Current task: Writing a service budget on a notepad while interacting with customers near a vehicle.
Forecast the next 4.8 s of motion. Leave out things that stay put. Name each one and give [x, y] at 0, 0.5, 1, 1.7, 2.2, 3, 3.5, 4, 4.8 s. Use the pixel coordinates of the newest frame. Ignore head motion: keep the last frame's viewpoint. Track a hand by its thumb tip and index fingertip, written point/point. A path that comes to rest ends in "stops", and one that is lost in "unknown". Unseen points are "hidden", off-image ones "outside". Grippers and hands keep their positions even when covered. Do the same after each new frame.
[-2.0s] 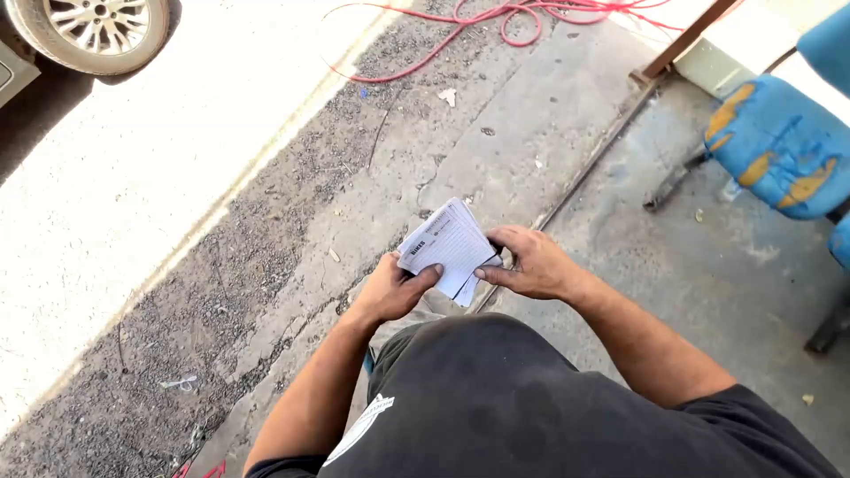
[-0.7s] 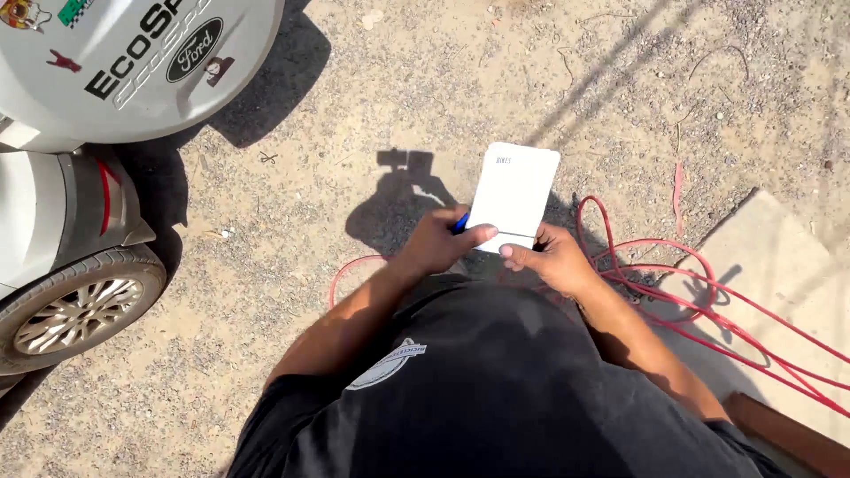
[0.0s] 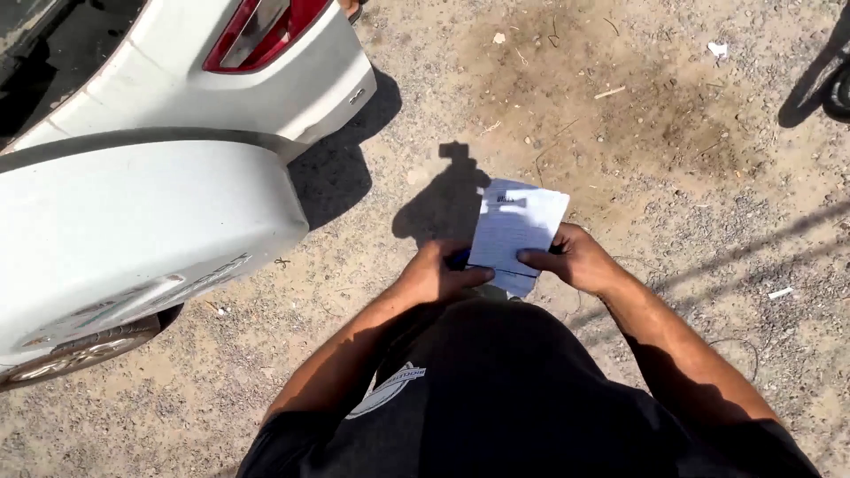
white notepad with elastic band: [517, 235] outside outside outside outside outside outside outside outside
blue ballpoint pen: [458, 258] [409, 8] outside outside outside outside outside outside outside
left hand: [496, 278]/[489, 257] outside outside outside outside outside outside outside outside
right hand: [521, 259]/[514, 243] outside outside outside outside outside outside outside outside

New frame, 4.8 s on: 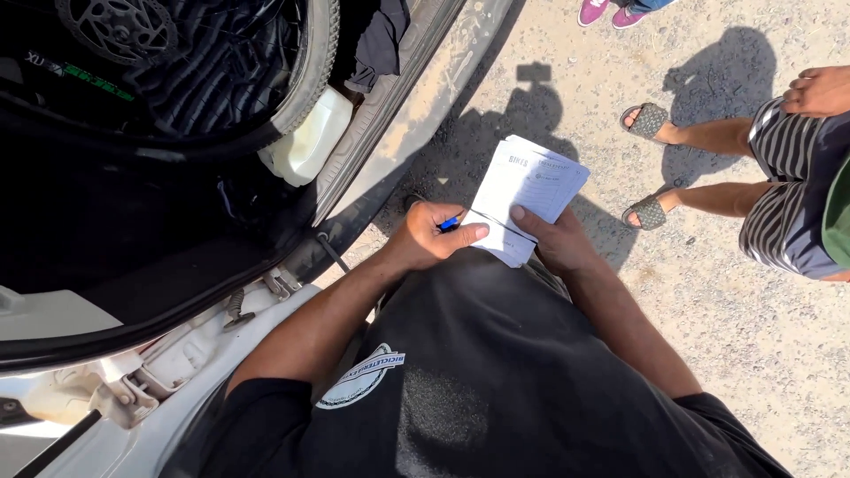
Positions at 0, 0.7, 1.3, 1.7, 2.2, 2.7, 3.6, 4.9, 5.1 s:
white notepad with elastic band: [523, 199] [582, 253] [595, 277] [598, 282] [559, 262] [495, 208] [454, 203] [556, 285] [559, 287]
blue ballpoint pen: [448, 224] [514, 273] [541, 284] [544, 304] [508, 289] [423, 254] [352, 226] [393, 278] [398, 275]
left hand: [487, 230]/[448, 247] [555, 271]/[536, 258] [578, 269]/[567, 295] [583, 280]/[558, 315] [565, 286]/[543, 288] [405, 160]/[430, 179] [359, 225]/[356, 226] [402, 279]/[396, 277] [409, 274]/[408, 275]
right hand: [513, 210]/[515, 184] [566, 257]/[559, 252] [596, 284]/[594, 287] [606, 273]/[603, 290] [562, 250]/[548, 246] [515, 195]/[499, 188] [460, 190]/[453, 191] [563, 274]/[551, 283] [564, 280]/[556, 295]

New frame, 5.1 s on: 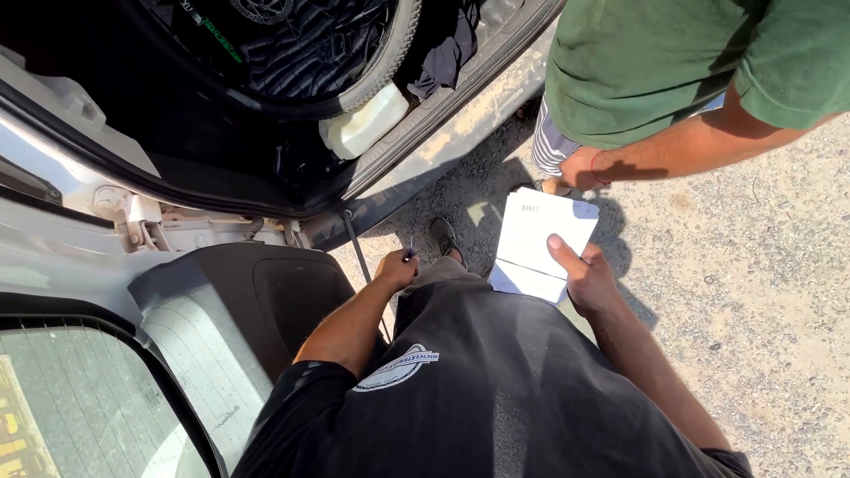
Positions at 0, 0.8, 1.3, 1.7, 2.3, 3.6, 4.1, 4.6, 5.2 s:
white notepad with elastic band: [542, 244] [537, 229] [538, 229] [540, 228] [542, 227] [529, 193] [474, 145] [456, 129] [530, 176]
blue ballpoint pen: [408, 256] [397, 260] [405, 264] [400, 262] [399, 262] [389, 248] [382, 187] [404, 132] [462, 169]
left hand: [418, 257]/[417, 261] [406, 262]/[408, 259] [416, 267]/[418, 265] [410, 265]/[413, 265] [407, 267]/[411, 264] [398, 249]/[397, 246] [401, 185]/[402, 184] [431, 137]/[439, 135] [489, 187]/[495, 170]
right hand: [548, 234]/[539, 255] [536, 222]/[530, 227] [537, 225]/[533, 234] [539, 225]/[534, 232] [540, 226]/[537, 235] [522, 191]/[525, 203] [465, 139]/[475, 151] [455, 124]/[457, 132] [553, 182]/[537, 165]

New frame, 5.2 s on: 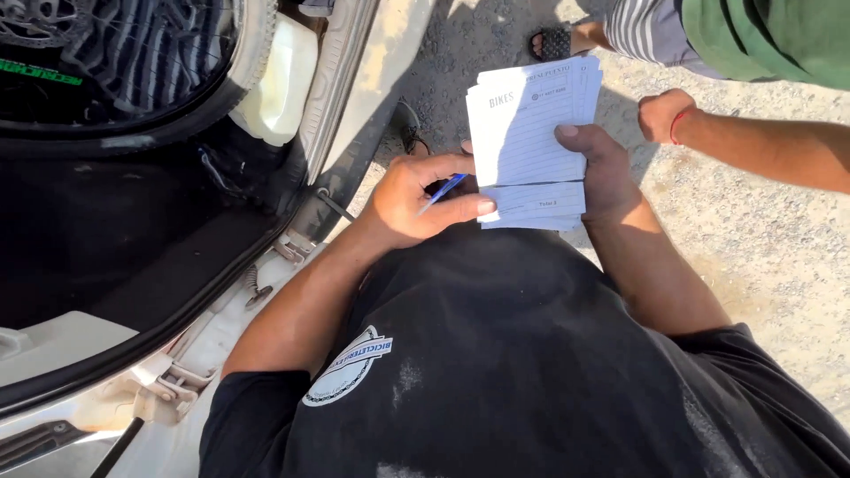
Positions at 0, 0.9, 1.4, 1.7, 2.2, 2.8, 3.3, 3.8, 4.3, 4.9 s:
white notepad with elastic band: [531, 143] [700, 262] [716, 256] [700, 234] [580, 217] [616, 260] [548, 235] [581, 261] [561, 253] [629, 240]
blue ballpoint pen: [445, 190] [703, 334] [712, 336] [673, 322] [519, 201] [604, 227] [547, 201] [540, 209] [542, 212] [573, 193]
left hand: [492, 202]/[488, 169] [710, 314]/[740, 329] [737, 334]/[756, 338] [700, 316]/[714, 325] [521, 205]/[505, 197] [608, 246]/[601, 233] [551, 220]/[551, 206] [544, 228]/[543, 214] [548, 231]/[546, 216] [578, 207]/[570, 183]
right hand: [560, 127]/[526, 103] [719, 274]/[691, 275] [736, 262]/[711, 245] [722, 233]/[702, 218] [613, 226]/[576, 163] [629, 270]/[614, 251] [555, 239]/[547, 226] [590, 258]/[577, 274] [576, 260]/[563, 226] [658, 246]/[626, 207]

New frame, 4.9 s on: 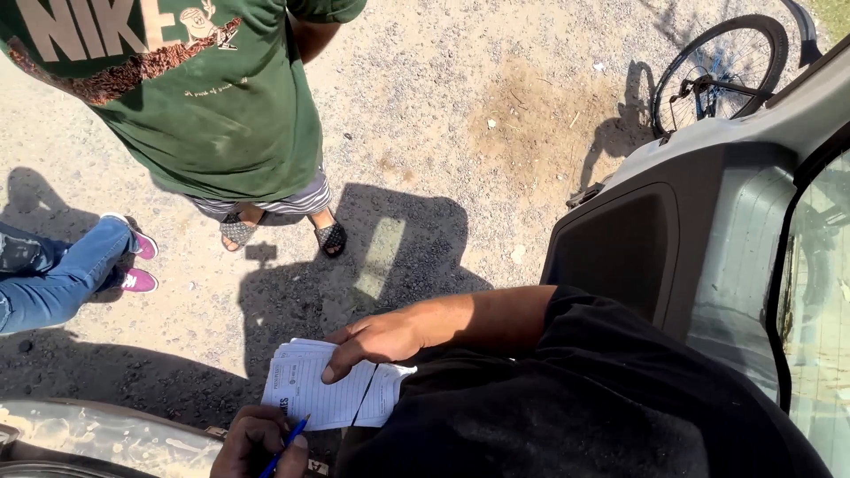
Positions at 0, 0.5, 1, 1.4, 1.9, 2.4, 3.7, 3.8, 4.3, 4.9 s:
white notepad with elastic band: [329, 386] [345, 363] [350, 334] [347, 317] [353, 338] [356, 306] [352, 357] [355, 354] [369, 323] [345, 349]
blue ballpoint pen: [284, 447] [311, 433] [309, 463] [323, 447] outside [323, 451] outside outside [346, 474] outside
left hand: [301, 435]/[273, 455] [329, 419]/[309, 444] [324, 420]/[301, 438] [332, 411]/[310, 438] [328, 441]/[309, 462] [328, 415]/[314, 438] [340, 451]/[332, 459] [340, 451]/[332, 459] [347, 443]/[333, 457] outside
right hand: [326, 374]/[307, 385] [339, 347]/[312, 367] [356, 317]/[348, 349] [341, 303]/[328, 330] [358, 317]/[359, 343] [350, 291]/[355, 310] [365, 341]/[361, 372] [366, 338]/[368, 368] [368, 310]/[363, 327] [328, 339]/[307, 361]

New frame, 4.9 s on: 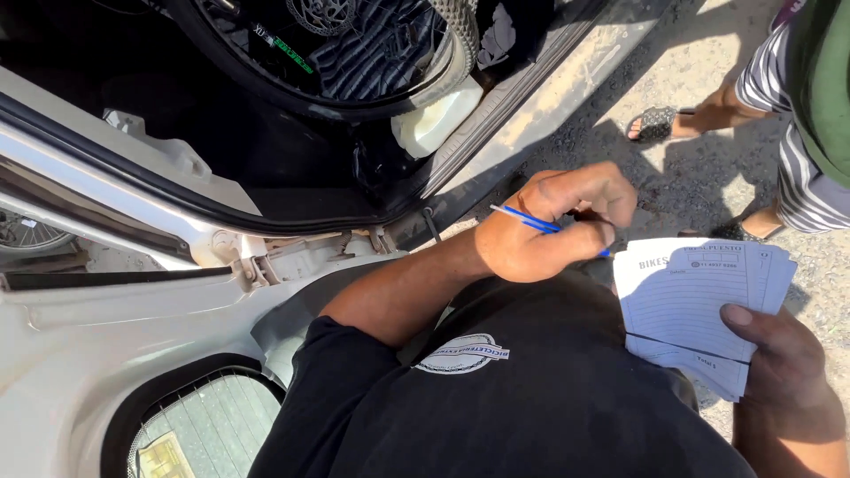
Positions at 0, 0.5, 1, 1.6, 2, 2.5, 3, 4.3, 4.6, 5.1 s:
white notepad with elastic band: [697, 309] [603, 186] [613, 181] [705, 296] [743, 356] [721, 360] [728, 362] [722, 359] [718, 357] [714, 357]
blue ballpoint pen: [547, 227] outside [397, 2] [641, 244] [692, 318] [655, 351] [655, 348] [660, 336] [664, 330] [657, 326]
left hand: [604, 229]/[613, 229] outside outside [694, 264]/[680, 243] [712, 325]/[731, 326] [675, 347]/[693, 358] [680, 340]/[696, 353] [691, 335]/[698, 343] [705, 339]/[697, 337] [690, 333]/[696, 336]
right hand: [735, 306]/[695, 257] [625, 179]/[609, 136] [635, 174]/[626, 133] [730, 305]/[699, 288] [767, 373]/[734, 357] [742, 389]/[702, 365] [747, 391]/[710, 380] [735, 382]/[697, 372] [734, 380]/[690, 366] [728, 376]/[685, 361]

